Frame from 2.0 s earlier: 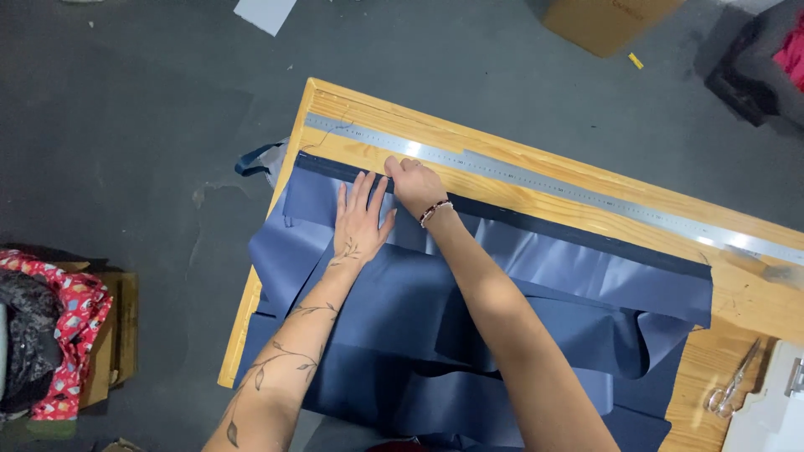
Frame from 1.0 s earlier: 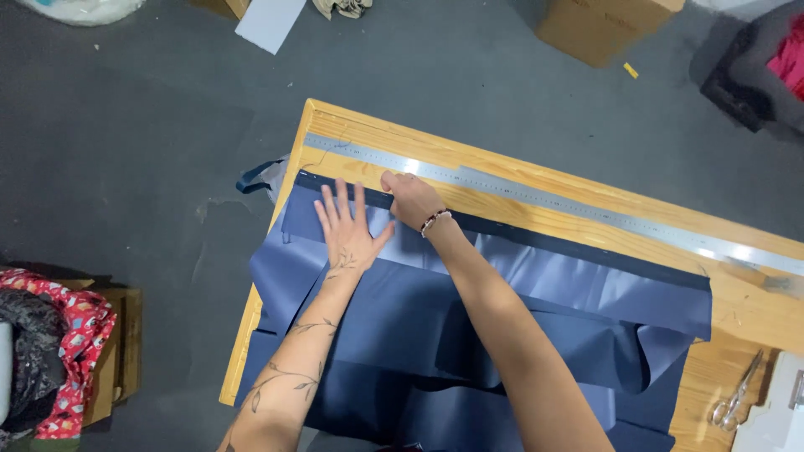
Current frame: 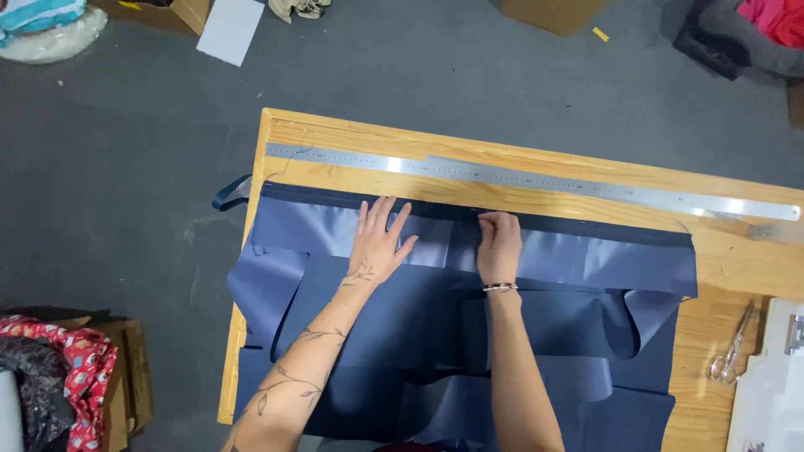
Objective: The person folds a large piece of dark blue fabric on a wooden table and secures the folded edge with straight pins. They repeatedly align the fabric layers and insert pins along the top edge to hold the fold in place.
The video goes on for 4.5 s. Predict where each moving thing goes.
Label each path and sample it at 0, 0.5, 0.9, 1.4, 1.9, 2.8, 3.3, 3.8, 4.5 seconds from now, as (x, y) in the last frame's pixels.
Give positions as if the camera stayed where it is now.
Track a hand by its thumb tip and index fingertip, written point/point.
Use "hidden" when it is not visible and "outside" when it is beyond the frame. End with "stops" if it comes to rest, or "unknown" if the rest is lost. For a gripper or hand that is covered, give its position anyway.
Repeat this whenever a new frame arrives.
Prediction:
left hand: (417, 234)/(410, 203) (407, 242)/(392, 202) (406, 241)/(383, 199) (406, 240)/(383, 199) (401, 240)/(374, 199) (369, 201)/(364, 199) (367, 197)/(368, 199) (367, 200)/(372, 197) (367, 200)/(377, 198)
right hand: (487, 219)/(483, 218) (468, 224)/(466, 228) (468, 224)/(465, 227) (404, 194)/(401, 196) (391, 205)/(393, 202) (391, 205)/(392, 203) (392, 206)/(392, 203) (386, 200)/(387, 201) (380, 200)/(398, 197)

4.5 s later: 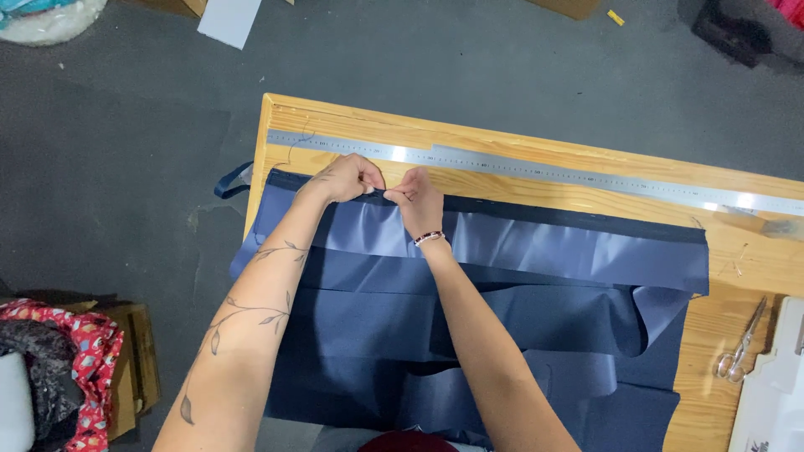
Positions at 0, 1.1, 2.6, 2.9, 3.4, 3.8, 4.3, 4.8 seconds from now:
large dark blue fabric: (437, 316) (425, 315) (467, 318) (496, 327) (483, 320) (488, 319) (490, 323) (482, 324)
long shiny blue fabric strip: (475, 239) (465, 236) (462, 232) (495, 239) (469, 240) stops
left hand: (372, 189)/(382, 188) (333, 210)/(304, 179) (401, 213)/(358, 179) (537, 244)/(520, 201) (622, 269)/(603, 225) (632, 266)/(622, 224) (627, 267)/(627, 226) (622, 268)/(628, 224)
right hand: (385, 189)/(403, 187) (382, 211)/(380, 196) (627, 296)/(626, 290) (632, 253)/(639, 239) (621, 245)/(629, 231) (624, 227)/(627, 217) (623, 223)/(623, 217) (626, 228)/(627, 222)

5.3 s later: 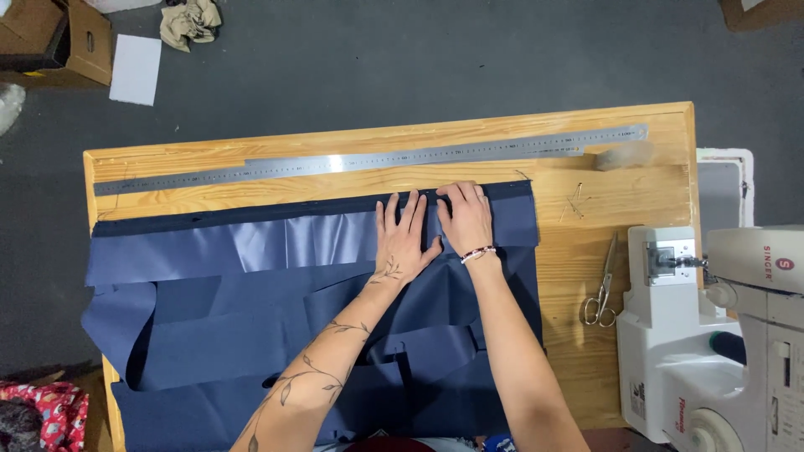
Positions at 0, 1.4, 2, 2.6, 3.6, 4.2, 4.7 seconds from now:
large dark blue fabric: (301, 320) (293, 341) (283, 347) (284, 333) (261, 344) (208, 379) (191, 379)
long shiny blue fabric strip: (317, 240) (300, 240) (300, 240) (293, 242) (292, 236) (229, 271) (148, 311)
left hand: (434, 239)/(424, 196) (246, 424)/(212, 396) (186, 431)/(158, 410) (150, 388)/(112, 387) (69, 382)/(62, 370) (46, 446)/(42, 441) outside
right hand: (441, 202)/(440, 195) (453, 344)/(452, 334) (452, 400)/(480, 383) (509, 395)/(553, 390) (524, 369)/(537, 364) (476, 366)/(476, 364) (298, 256)/(285, 257)

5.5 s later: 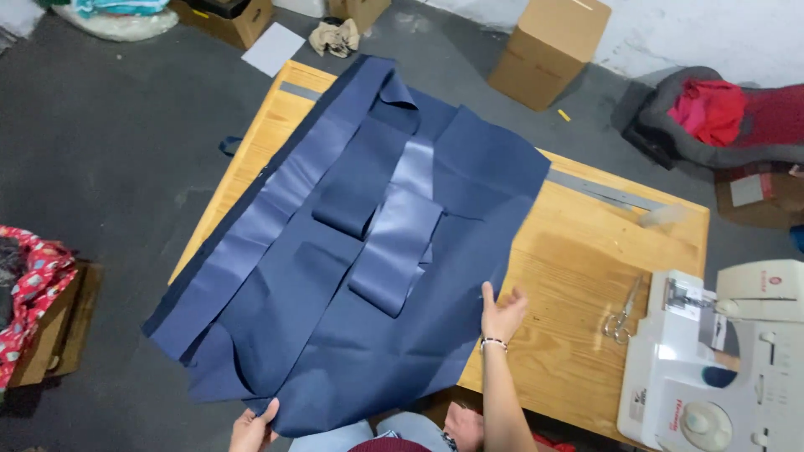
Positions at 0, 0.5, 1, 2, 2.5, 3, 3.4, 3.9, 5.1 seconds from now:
large dark blue fabric: (345, 264) (352, 253) (348, 257) (350, 274) (366, 285) (395, 282) (397, 289) (404, 261) (400, 228)
long shiny blue fabric strip: (276, 201) (281, 198) (292, 191) (242, 265) (270, 318) (276, 311) (333, 245) (363, 238) (392, 277)
left hand: (275, 398)/(274, 401) (286, 314)/(269, 325) (231, 232)/(215, 227) (229, 359)/(230, 356) (325, 411)/(324, 404) (363, 435)/(339, 440) (289, 243)/(286, 245) (325, 205)/(300, 179) (330, 268)/(300, 241)
right hand: (487, 285)/(513, 290) (464, 278)/(491, 270) (463, 308)/(495, 305) (454, 227)/(471, 204) (432, 183)/(450, 143) (424, 218)/(444, 196) (491, 287)/(510, 285) (534, 335)/(546, 347) (538, 325)/(561, 313)

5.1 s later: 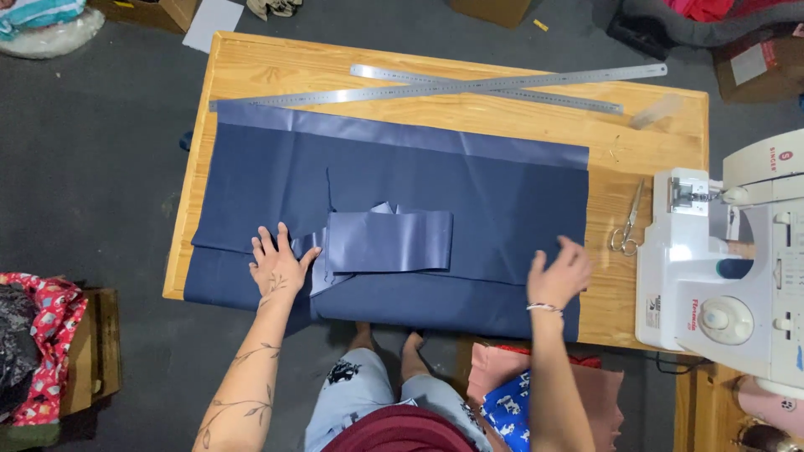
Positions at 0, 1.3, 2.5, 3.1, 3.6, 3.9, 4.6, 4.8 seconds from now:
long shiny blue fabric strip: (383, 241) (376, 239) (369, 255) (281, 294) (268, 263) (264, 254) (227, 200) (177, 146)
left hand: (317, 247)/(280, 226) (315, 245)/(304, 241) (302, 326)/(307, 316) (193, 304)/(222, 268) (236, 294)/(248, 268) (249, 212)/(269, 214) (207, 100)/(225, 86) (157, 70)/(177, 60)
right hand: (541, 256)/(561, 240) (399, 329)/(397, 322) (391, 239)/(402, 244) (327, 279)/(324, 303) (268, 284)/(300, 241) (257, 308)/(263, 267) (262, 247)/(264, 233) (324, 285)/(322, 264)

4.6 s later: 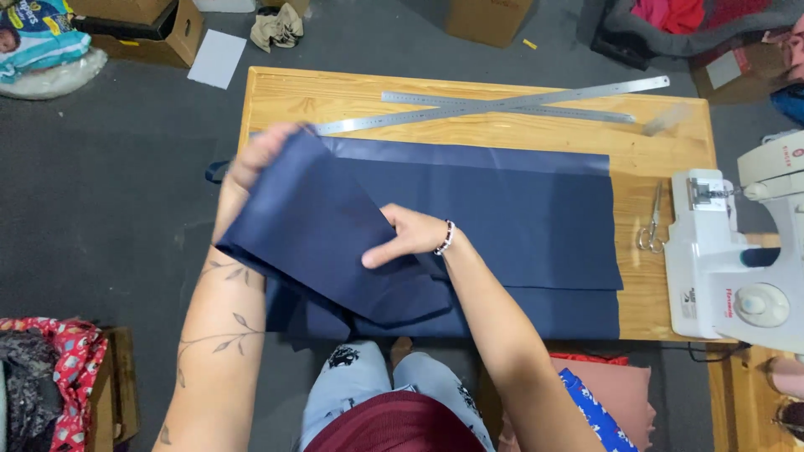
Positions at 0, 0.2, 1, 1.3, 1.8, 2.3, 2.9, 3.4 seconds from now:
long shiny blue fabric strip: (320, 226) (268, 180) (432, 169) (468, 118) (470, 102) (487, 121) (460, 129) (472, 17)
left hand: (287, 134)/(302, 120) (238, 108)/(253, 98) (263, 90)/(274, 93) (292, 105)/(294, 109) (361, 133)/(324, 119) (418, 175)/(402, 139) (352, 151)/(334, 130) (326, 48)/(292, 28)
right hand: (360, 268)/(360, 255) (408, 301)/(397, 282) (634, 197)/(641, 202) (617, 104)/(627, 108) (567, 102)/(560, 110) (599, 200)/(622, 185) (604, 110)/(601, 82) (648, 66)/(656, 49)

